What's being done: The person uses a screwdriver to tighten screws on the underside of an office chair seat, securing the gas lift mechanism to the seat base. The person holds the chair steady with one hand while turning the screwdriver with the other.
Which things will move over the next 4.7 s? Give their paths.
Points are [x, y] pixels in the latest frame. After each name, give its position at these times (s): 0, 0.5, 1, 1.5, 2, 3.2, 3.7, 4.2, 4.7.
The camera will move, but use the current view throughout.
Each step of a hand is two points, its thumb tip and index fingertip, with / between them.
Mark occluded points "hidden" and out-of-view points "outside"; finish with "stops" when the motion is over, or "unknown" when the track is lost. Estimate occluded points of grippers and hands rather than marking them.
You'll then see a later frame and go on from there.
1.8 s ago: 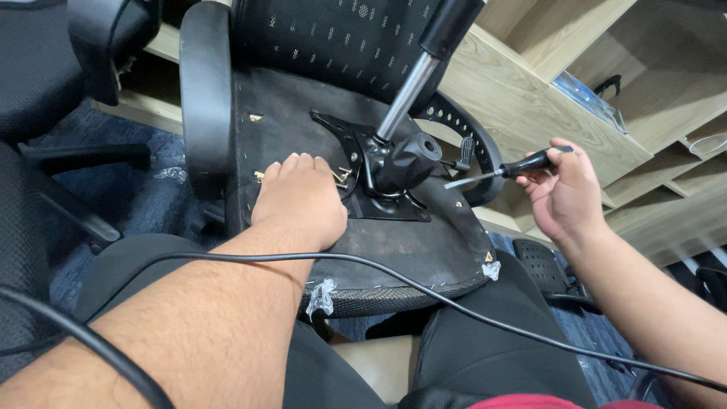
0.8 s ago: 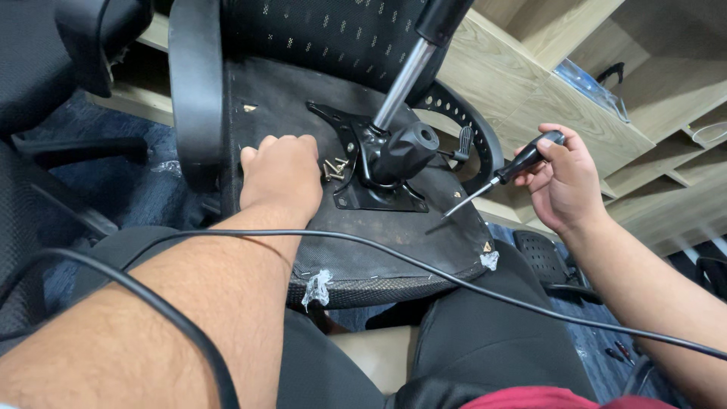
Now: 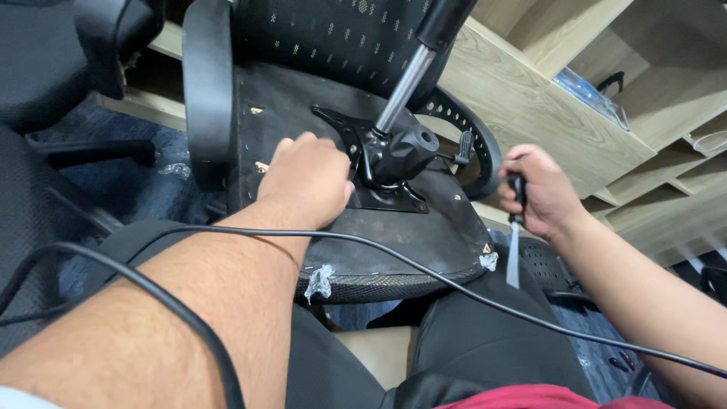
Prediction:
black-handled screwdriver: [516, 218] [496, 256] [493, 252] [482, 254] [495, 253] [458, 211] [486, 244] stops
left hand: [347, 189]/[331, 181] [329, 190]/[330, 187] [332, 190]/[324, 189] [334, 198]/[340, 191] [325, 198]/[347, 197] [362, 217]/[339, 197] [349, 199]/[327, 177] [346, 195]/[328, 186] [340, 183]/[327, 171]
right hand: [508, 161]/[510, 153] [434, 215]/[422, 198] [432, 215]/[422, 204] [427, 215]/[426, 201] [432, 213]/[426, 197] [430, 217]/[433, 200] [419, 203]/[422, 192] stops

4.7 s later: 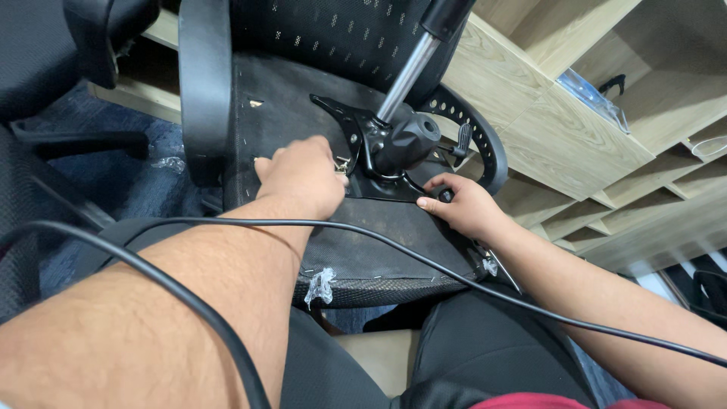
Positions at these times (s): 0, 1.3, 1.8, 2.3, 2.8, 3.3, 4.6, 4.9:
black-handled screwdriver: [486, 248] [524, 229] [511, 219] [494, 174] [475, 159] [450, 165] [423, 119] [431, 136]
left hand: [340, 181]/[327, 168] [332, 182]/[336, 179] [344, 186]/[344, 189] [350, 190]/[346, 184] [345, 187]/[345, 189] [340, 183]/[345, 185] [334, 195]/[354, 185] [337, 202]/[356, 198]
right hand: [418, 204]/[424, 191] [491, 181]/[484, 175] [493, 171]/[489, 162] [525, 152]/[534, 119] [520, 150]/[526, 123] [498, 173]/[509, 144] [467, 96]/[460, 68] [479, 116]/[470, 88]

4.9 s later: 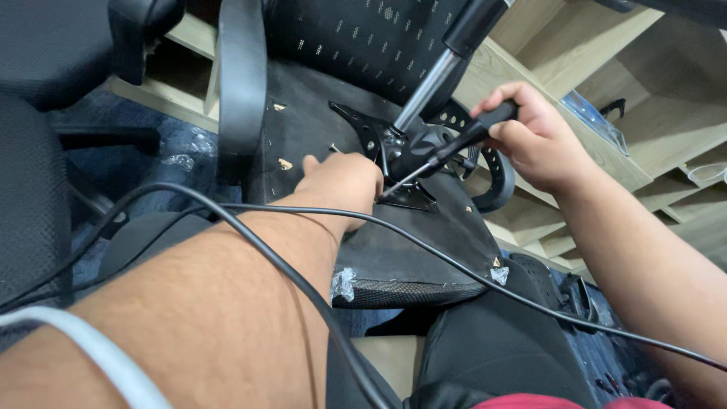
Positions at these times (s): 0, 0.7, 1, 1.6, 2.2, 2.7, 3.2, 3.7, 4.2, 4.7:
black-handled screwdriver: [450, 149] [492, 176] [486, 178] [458, 163] [454, 156] [451, 150] [440, 138] [432, 128] stops
left hand: [355, 206]/[374, 204] [352, 199]/[356, 196] [350, 206]/[354, 202] [351, 208]/[355, 205] [353, 205]/[357, 201] [355, 207]/[358, 202] [354, 212]/[359, 206] [365, 202]/[360, 201] [368, 193]/[360, 200] [365, 196]/[363, 197]
right hand: [498, 132]/[492, 105] [548, 166]/[547, 138] [542, 170]/[541, 140] [505, 157]/[510, 126] [491, 135]/[497, 111] [485, 127]/[487, 106] [464, 118]/[466, 96] [458, 99]/[455, 90] [452, 87]/[453, 86] [460, 93]/[451, 81]

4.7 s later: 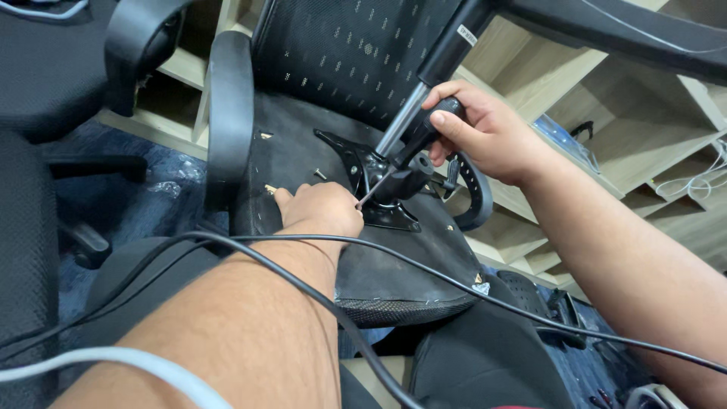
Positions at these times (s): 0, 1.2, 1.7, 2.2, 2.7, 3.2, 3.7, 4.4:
black-handled screwdriver: [410, 151] [451, 181] [451, 180] [451, 179] [441, 185] [439, 187] [438, 187] [421, 159]
right hand: [436, 119]/[428, 108] [497, 146]/[489, 158] [502, 144]/[492, 157] [504, 143]/[494, 153] [481, 165]/[482, 156] [480, 167]/[479, 156] [478, 169]/[479, 158] [456, 129]/[446, 115]

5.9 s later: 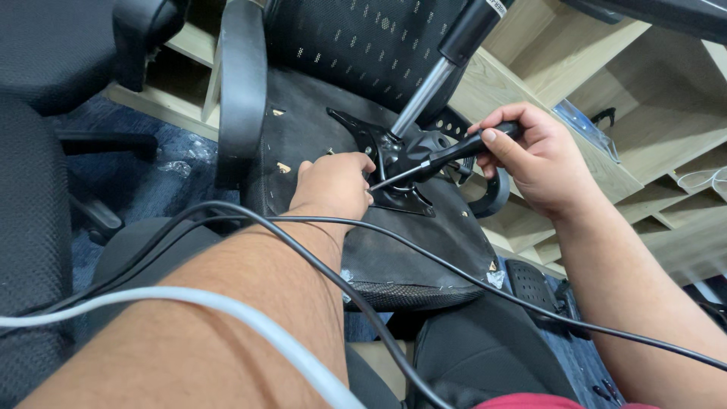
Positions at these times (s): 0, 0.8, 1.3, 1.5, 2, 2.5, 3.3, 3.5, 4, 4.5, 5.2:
black-handled screwdriver: [445, 157] [429, 136] [428, 132] [427, 132] [427, 131] stops
left hand: [364, 198]/[373, 175] [356, 195]/[371, 182] [362, 198]/[373, 187] [363, 198]/[373, 190] [366, 195]/[374, 192] [366, 194]/[373, 193] stops
right hand: [489, 133]/[487, 124] [467, 102]/[457, 93] [462, 94]/[455, 80] [474, 94]/[456, 81] [481, 88]/[463, 70] [473, 87]/[460, 69] [472, 86]/[462, 65] [464, 88]/[462, 69] [483, 81]/[475, 75] [474, 85]/[469, 71] [474, 84]/[467, 72]

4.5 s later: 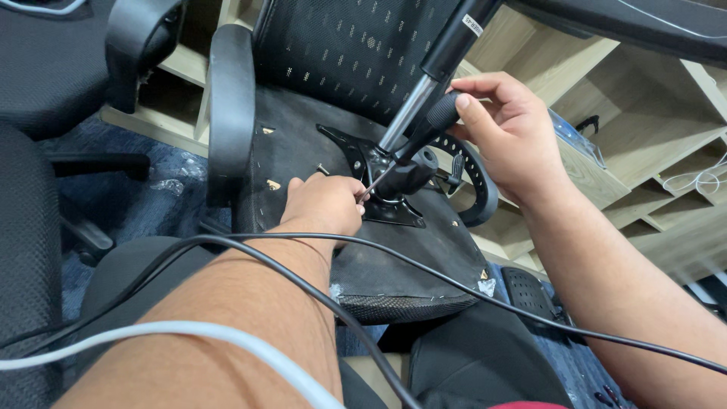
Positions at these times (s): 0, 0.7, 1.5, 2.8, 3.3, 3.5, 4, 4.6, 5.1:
right hand: [460, 101]/[454, 88] [459, 100]/[452, 89] [456, 101]/[451, 88] [454, 109]/[457, 95] [457, 108]/[451, 95] [450, 108]/[451, 96] [462, 110]/[457, 95] [465, 113]/[465, 105] [463, 116]/[461, 103]

